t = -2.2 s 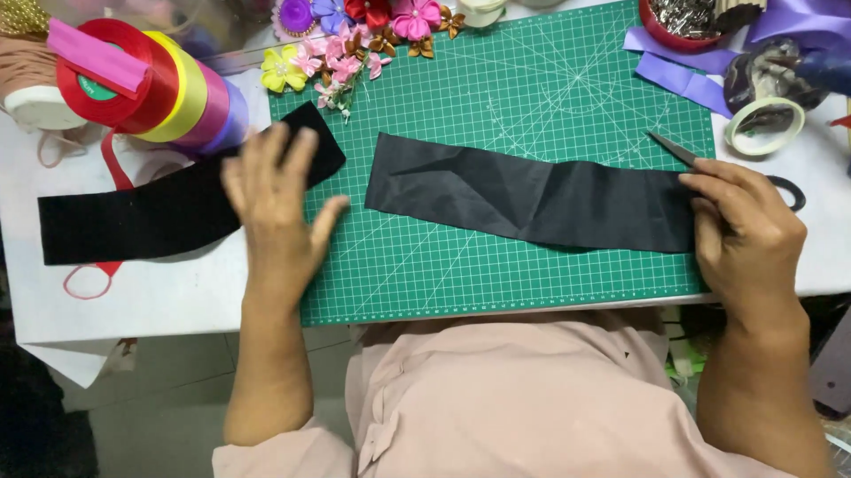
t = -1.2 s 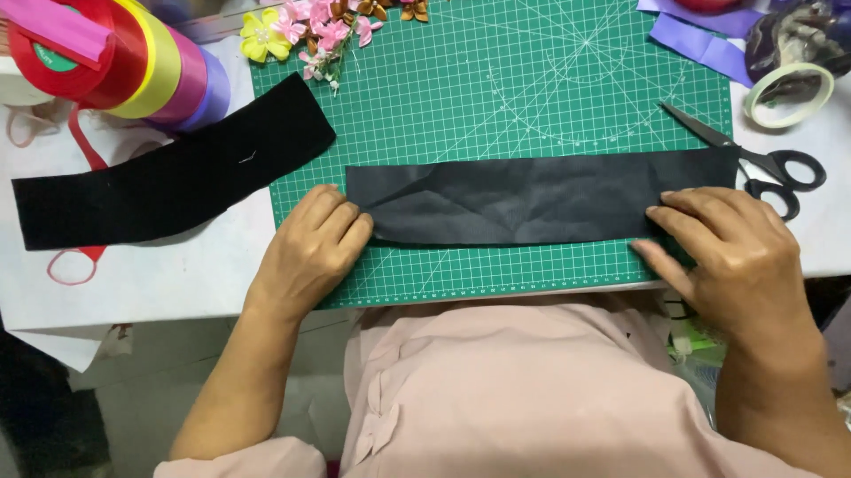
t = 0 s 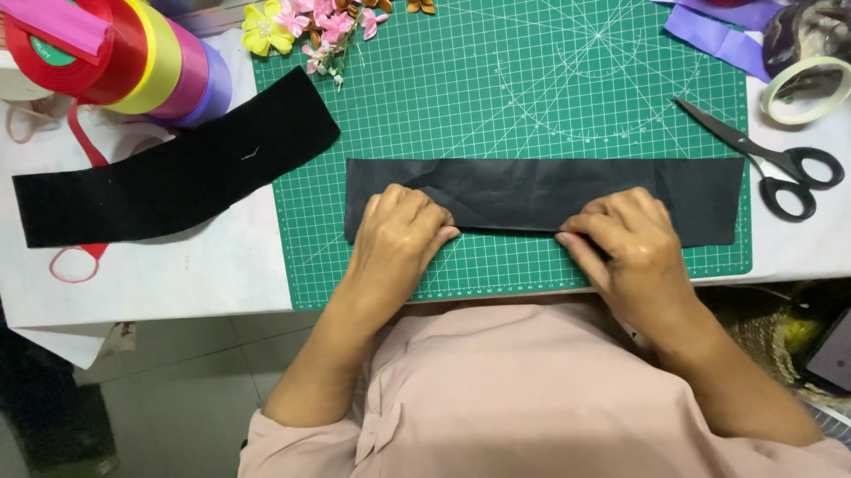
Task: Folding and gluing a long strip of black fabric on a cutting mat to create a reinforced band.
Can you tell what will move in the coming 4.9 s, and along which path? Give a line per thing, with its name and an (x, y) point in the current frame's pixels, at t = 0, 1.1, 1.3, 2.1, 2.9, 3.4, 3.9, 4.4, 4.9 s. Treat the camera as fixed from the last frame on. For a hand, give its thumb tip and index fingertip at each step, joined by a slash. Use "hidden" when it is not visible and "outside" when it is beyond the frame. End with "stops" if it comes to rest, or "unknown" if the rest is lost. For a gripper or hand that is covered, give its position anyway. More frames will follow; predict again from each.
left hand: (459, 225)/(444, 224) (370, 224)/(355, 228) (363, 222)/(353, 229) (371, 224)/(386, 221) (495, 311)/(483, 215) (531, 328)/(532, 219) (544, 334)/(562, 214) (572, 336)/(609, 222) (582, 330)/(636, 222)
right hand: (566, 230)/(569, 230) (608, 223)/(632, 228) (610, 224)/(634, 229) (610, 224)/(630, 230) (609, 224)/(632, 231) (610, 224)/(632, 233) (610, 224)/(637, 229) (619, 223)/(641, 228) (700, 228)/(705, 231)

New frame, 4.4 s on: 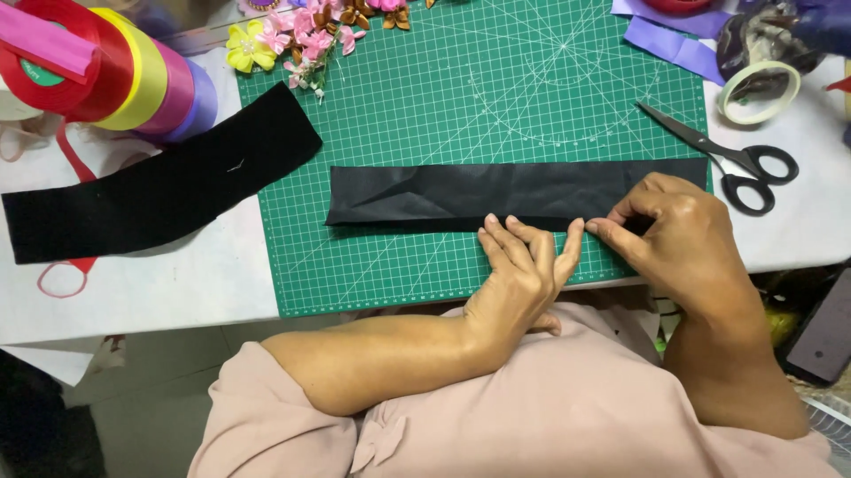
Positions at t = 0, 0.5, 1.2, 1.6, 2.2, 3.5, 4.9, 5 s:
left hand: (556, 335)/(583, 222) (565, 328)/(609, 221) (563, 332)/(612, 222) (566, 329)/(615, 222) (511, 323)/(480, 220) (362, 231)/(353, 181) (441, 252)/(442, 227) (461, 254)/(456, 237)
right hand: (595, 223)/(615, 227) (671, 226)/(676, 228) (665, 224)/(692, 226) (613, 265)/(619, 240) (645, 269)/(658, 227) (683, 224)/(698, 202) (617, 249)/(627, 219) (588, 244)/(597, 223)

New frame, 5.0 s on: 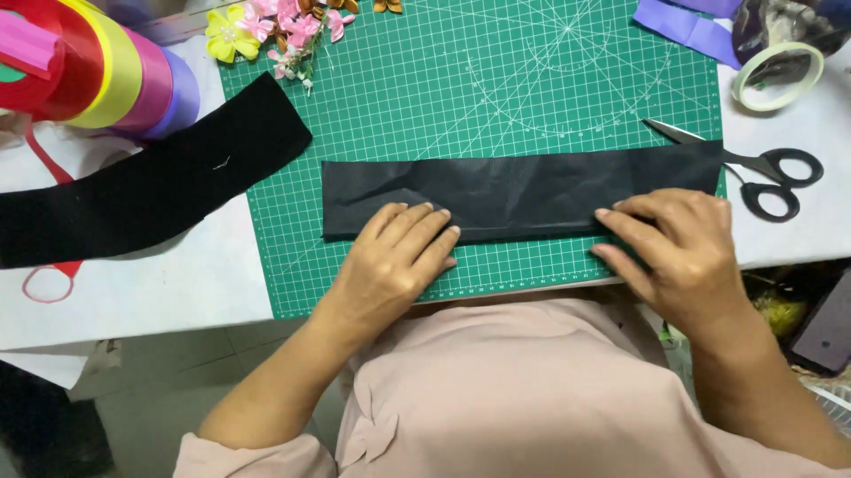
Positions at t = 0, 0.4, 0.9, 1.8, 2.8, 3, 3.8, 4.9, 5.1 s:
left hand: (460, 251)/(454, 234) (456, 234)/(453, 222) (456, 214)/(434, 213) (456, 209)/(425, 207) (559, 288)/(566, 199) (565, 301)/(573, 196) (546, 319)/(567, 206) (470, 206)/(488, 211) (461, 211)/(456, 178)
right hand: (594, 237)/(603, 215) (582, 228)/(587, 221) (581, 205)/(598, 210) (579, 199)/(605, 200) (625, 197)/(641, 190) (670, 204)/(681, 189) (679, 191)/(693, 189) (659, 219)/(660, 202) (663, 195)/(677, 195)

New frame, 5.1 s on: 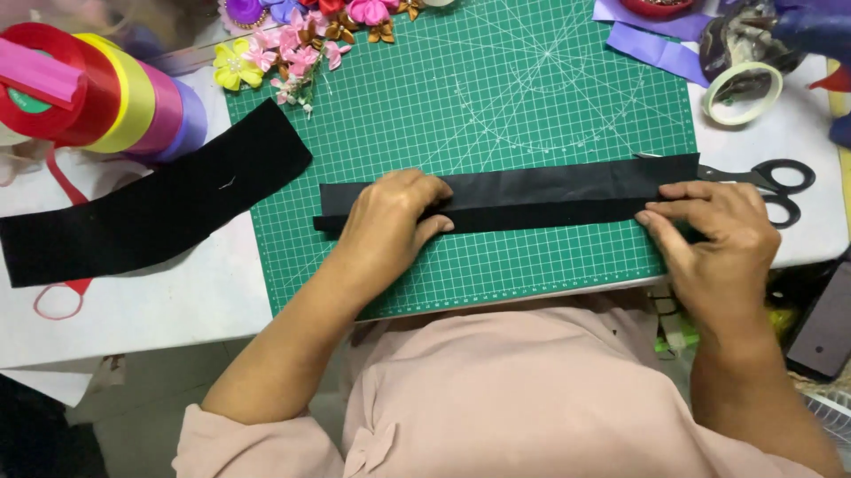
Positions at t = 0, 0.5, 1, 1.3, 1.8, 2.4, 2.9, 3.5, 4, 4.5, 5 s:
black fabric strip with gray satin backing: (511, 198) (523, 202) (508, 165) (490, 78) (474, 81) (465, 87) (466, 85) (467, 93) (468, 85) stops
left hand: (451, 226)/(446, 195) (429, 228)/(416, 207) (408, 187)/(399, 163) (383, 114)/(377, 75) (382, 101)/(405, 108) (494, 180)/(484, 99) (500, 185)/(489, 100) (502, 185)/(488, 101) (502, 181)/(487, 101) (503, 179)/(485, 98) (494, 186)/(456, 108)
right hand: (640, 208)/(653, 206) (651, 214)/(659, 157) (660, 180)/(667, 159) (627, 79)/(645, 42) (622, 74)/(636, 37) (573, 129)/(526, 91) (593, 105)/(605, 46) (618, 83)/(628, 79) (540, 100)/(527, 88) (539, 151)/(580, 70) (461, 204)/(468, 111)

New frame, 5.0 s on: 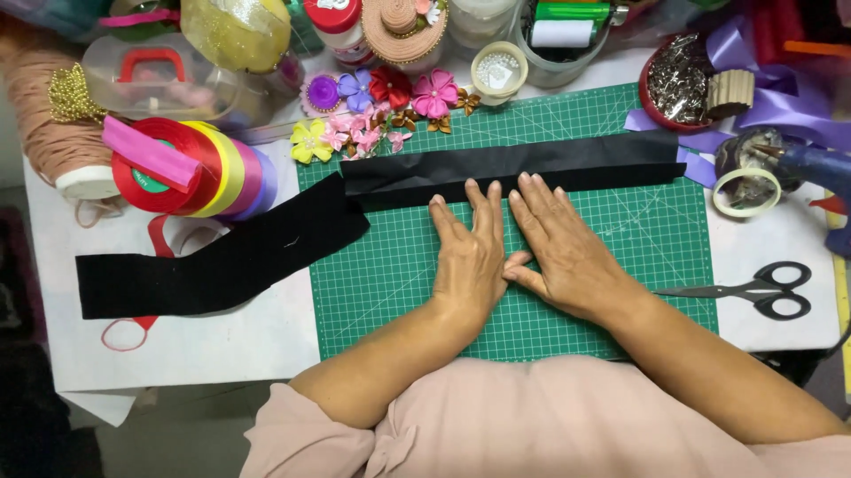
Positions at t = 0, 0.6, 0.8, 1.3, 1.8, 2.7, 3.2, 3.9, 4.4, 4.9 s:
left hand: (525, 257)/(497, 190) (423, 243)/(346, 202) (414, 231)/(348, 206) (511, 274)/(480, 202) (468, 191)/(465, 178) (468, 192)/(486, 147) (487, 188)/(495, 166) (481, 170)/(481, 178) (487, 177)/(483, 175) (486, 185)/(486, 174)
right hand: (498, 276)/(509, 196) (498, 272)/(511, 197) (497, 265)/(511, 198) (499, 261)/(508, 199) (536, 180)/(529, 179) (541, 184)/(525, 134) (533, 182)/(522, 167) (524, 168)/(518, 169) stops

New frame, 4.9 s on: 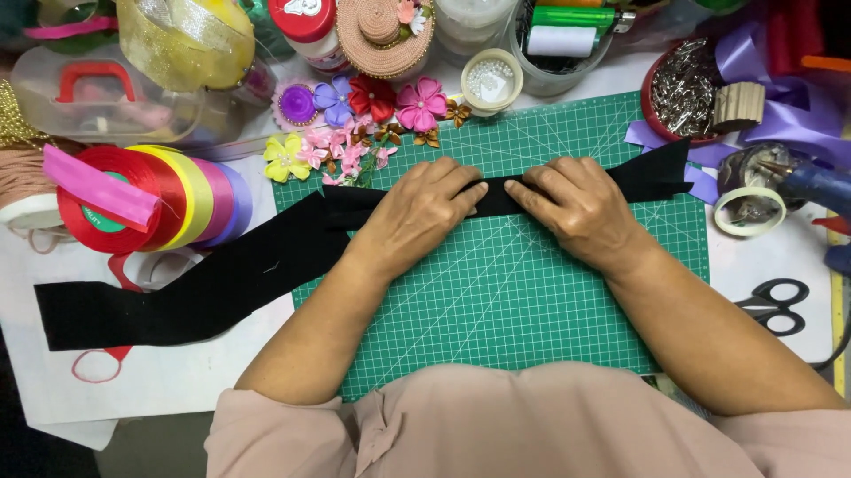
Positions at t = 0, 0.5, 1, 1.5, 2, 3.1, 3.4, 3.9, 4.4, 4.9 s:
black fabric strip with gray satin backing: (501, 195) (508, 196) (512, 193) (512, 192) (504, 197) (524, 237) (522, 230) (522, 229) stops
left hand: (480, 202)/(479, 190) (494, 215)/(510, 192) (485, 211)/(517, 188) (523, 275)/(510, 203) (535, 282)/(509, 211) (485, 243)/(471, 249) (481, 229)/(467, 226) (477, 226)/(466, 223) (520, 274)/(512, 231) (543, 334)/(524, 240)
right hand: (520, 190)/(513, 183) (545, 184)/(532, 171) (630, 161)/(627, 173) (637, 170)/(626, 167) (520, 183)/(515, 181) (545, 246)/(551, 244) (544, 218)/(548, 216) (546, 215)/(548, 213) (525, 246)/(520, 230) (535, 293)/(567, 226)

